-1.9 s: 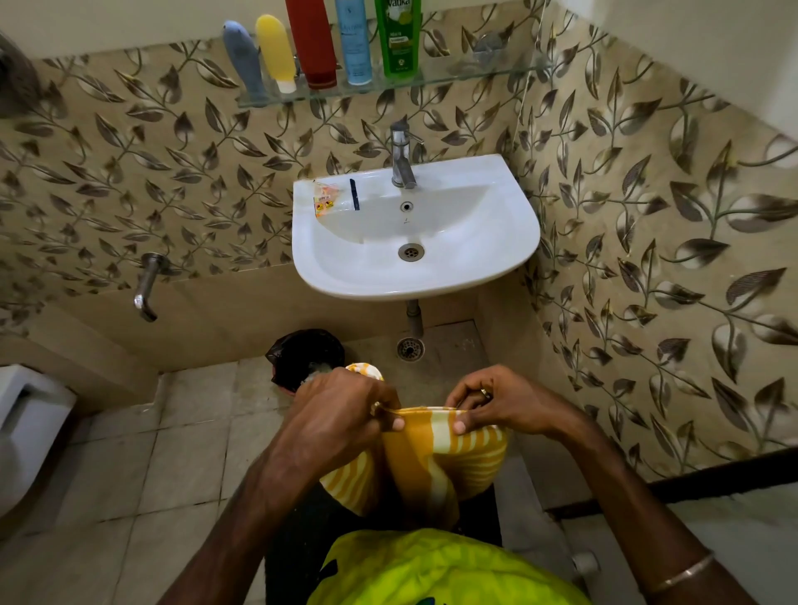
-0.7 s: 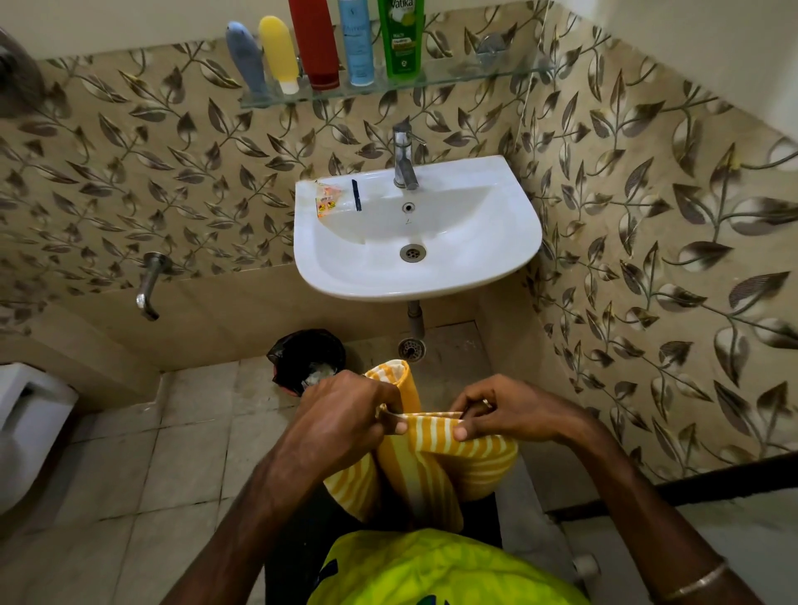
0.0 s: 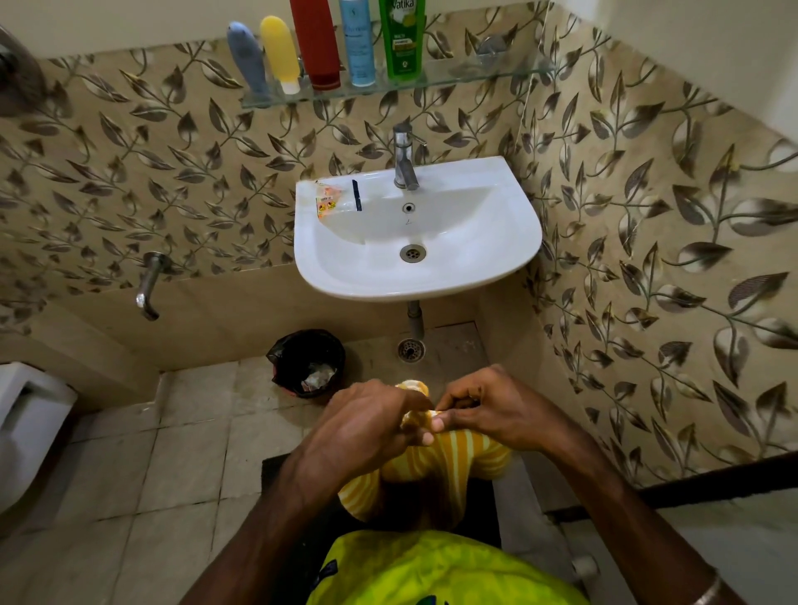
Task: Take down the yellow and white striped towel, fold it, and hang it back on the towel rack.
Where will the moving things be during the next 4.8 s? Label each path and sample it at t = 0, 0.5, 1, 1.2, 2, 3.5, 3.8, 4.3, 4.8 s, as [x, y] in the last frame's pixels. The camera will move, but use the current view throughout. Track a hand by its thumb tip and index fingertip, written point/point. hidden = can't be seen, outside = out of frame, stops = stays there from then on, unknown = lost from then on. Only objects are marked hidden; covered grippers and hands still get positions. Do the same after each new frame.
yellow and white striped towel: [430, 464] [423, 461] [416, 462] [428, 474] [418, 455] [396, 434] [394, 433] [392, 427] [391, 401]
left hand: [435, 432]/[435, 390] [415, 424]/[410, 408] [406, 437]/[418, 363] [429, 434]/[424, 408] [405, 418]/[398, 404] [380, 395]/[370, 383] [378, 387]/[367, 380] [374, 368]/[365, 363] [384, 340]/[363, 318]
right hand: [430, 425]/[433, 421] [456, 434]/[448, 417] [429, 427]/[434, 421] [424, 433]/[427, 423] [460, 409]/[455, 391] [481, 380]/[474, 364] [487, 379]/[478, 375] [480, 378]/[481, 371] [487, 406]/[459, 393]

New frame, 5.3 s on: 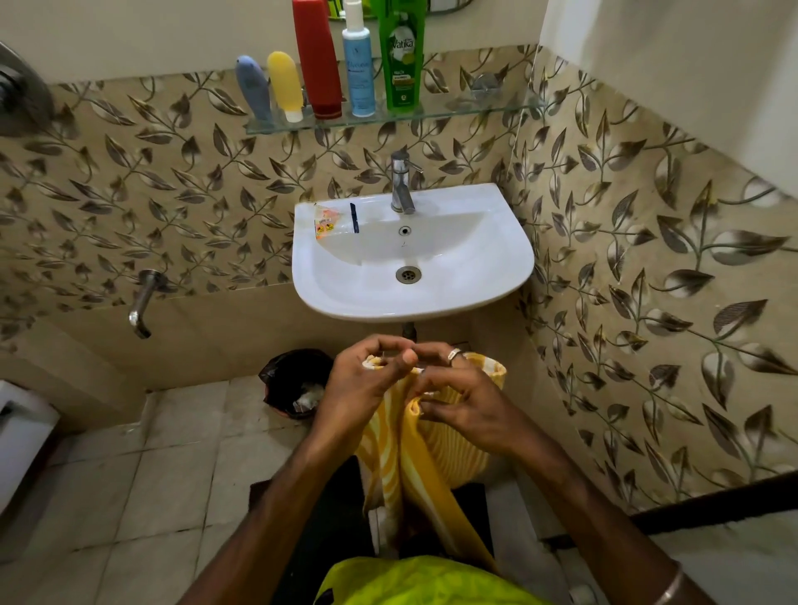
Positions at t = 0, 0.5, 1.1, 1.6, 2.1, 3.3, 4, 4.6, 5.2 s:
yellow and white striped towel: [418, 452] [434, 453] [427, 444] [439, 465] [415, 435] [413, 414] [441, 405] [452, 375] [430, 377]
left hand: [414, 357]/[411, 349] [397, 372]/[399, 357] [425, 377]/[432, 358] [414, 380]/[421, 362] [359, 327]/[367, 311] [295, 315]/[308, 302] [361, 355]/[368, 339] [440, 377]/[439, 353] [413, 332]/[421, 300]
right hand: [411, 409]/[409, 399] [438, 398]/[434, 389] [433, 383]/[441, 385] [423, 391]/[431, 392] [441, 464]/[471, 475] [506, 382]/[452, 357] [472, 359]/[470, 305] [461, 274]/[472, 277] [480, 309]/[496, 273]

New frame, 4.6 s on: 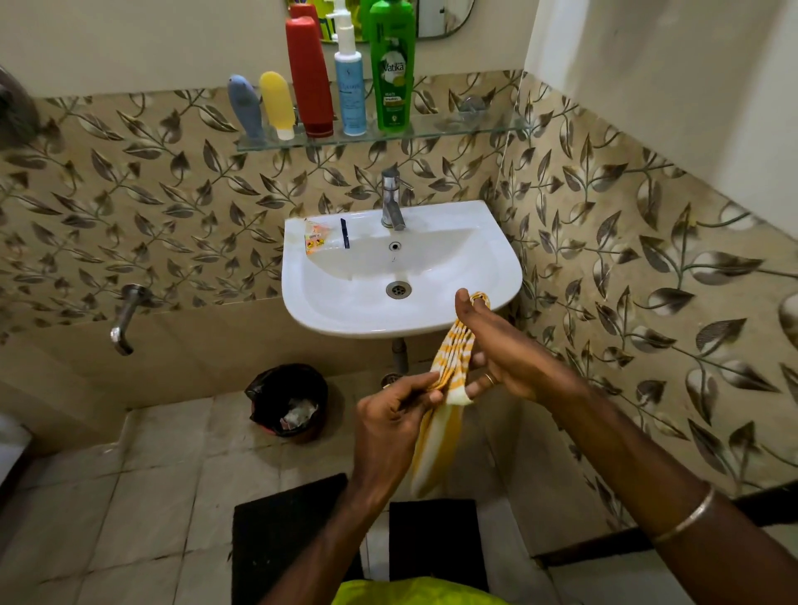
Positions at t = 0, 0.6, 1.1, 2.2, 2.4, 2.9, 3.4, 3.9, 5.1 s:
yellow and white striped towel: [446, 393] [425, 396] [390, 394] [374, 393] [369, 396] [382, 392] [411, 374] [460, 248] outside
left hand: [434, 394]/[433, 371] [407, 350]/[415, 318] [354, 313]/[329, 257] [338, 265]/[336, 258] [302, 265]/[330, 272] [262, 360]/[347, 348] [331, 284]/[374, 268] [402, 180]/[402, 160] outside
right hand: [455, 292]/[465, 293] [473, 325]/[488, 289] [440, 325]/[431, 303] [427, 374]/[408, 365] [423, 357]/[395, 341] [481, 237]/[429, 264] [471, 308]/[458, 298] [534, 226]/[535, 204] outside

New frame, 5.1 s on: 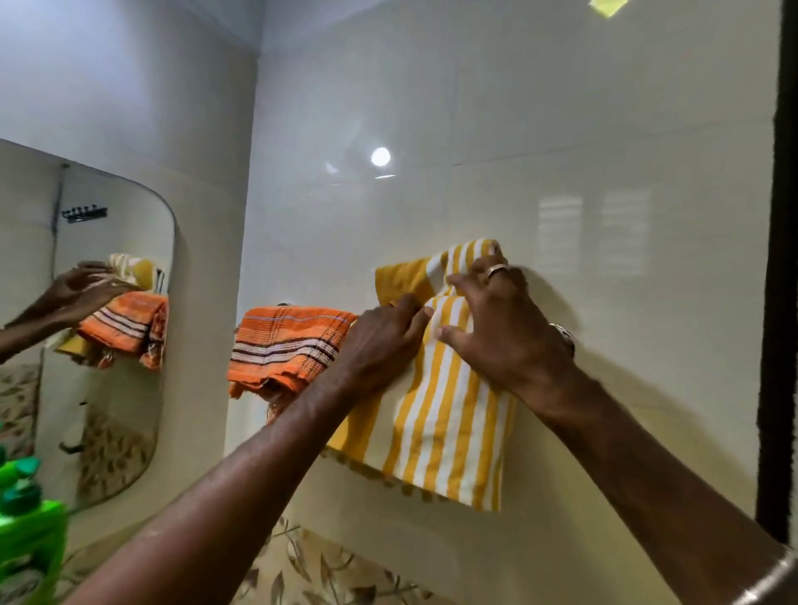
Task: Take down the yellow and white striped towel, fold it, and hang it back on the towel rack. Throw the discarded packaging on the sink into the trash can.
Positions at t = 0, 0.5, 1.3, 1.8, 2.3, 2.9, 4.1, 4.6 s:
yellow and white striped towel: [430, 393] [441, 389] [427, 385] [434, 384] [459, 377] hidden hidden hidden
left hand: [429, 307]/[420, 307] [412, 359]/[372, 325] [397, 382]/[386, 385] [401, 388]/[389, 389] [395, 382]/[386, 408] outside outside outside
right hand: [433, 324]/[450, 274] [425, 319]/[435, 332] [437, 384]/[497, 362] [443, 407]/[466, 393] [489, 426]/[482, 417] outside unknown

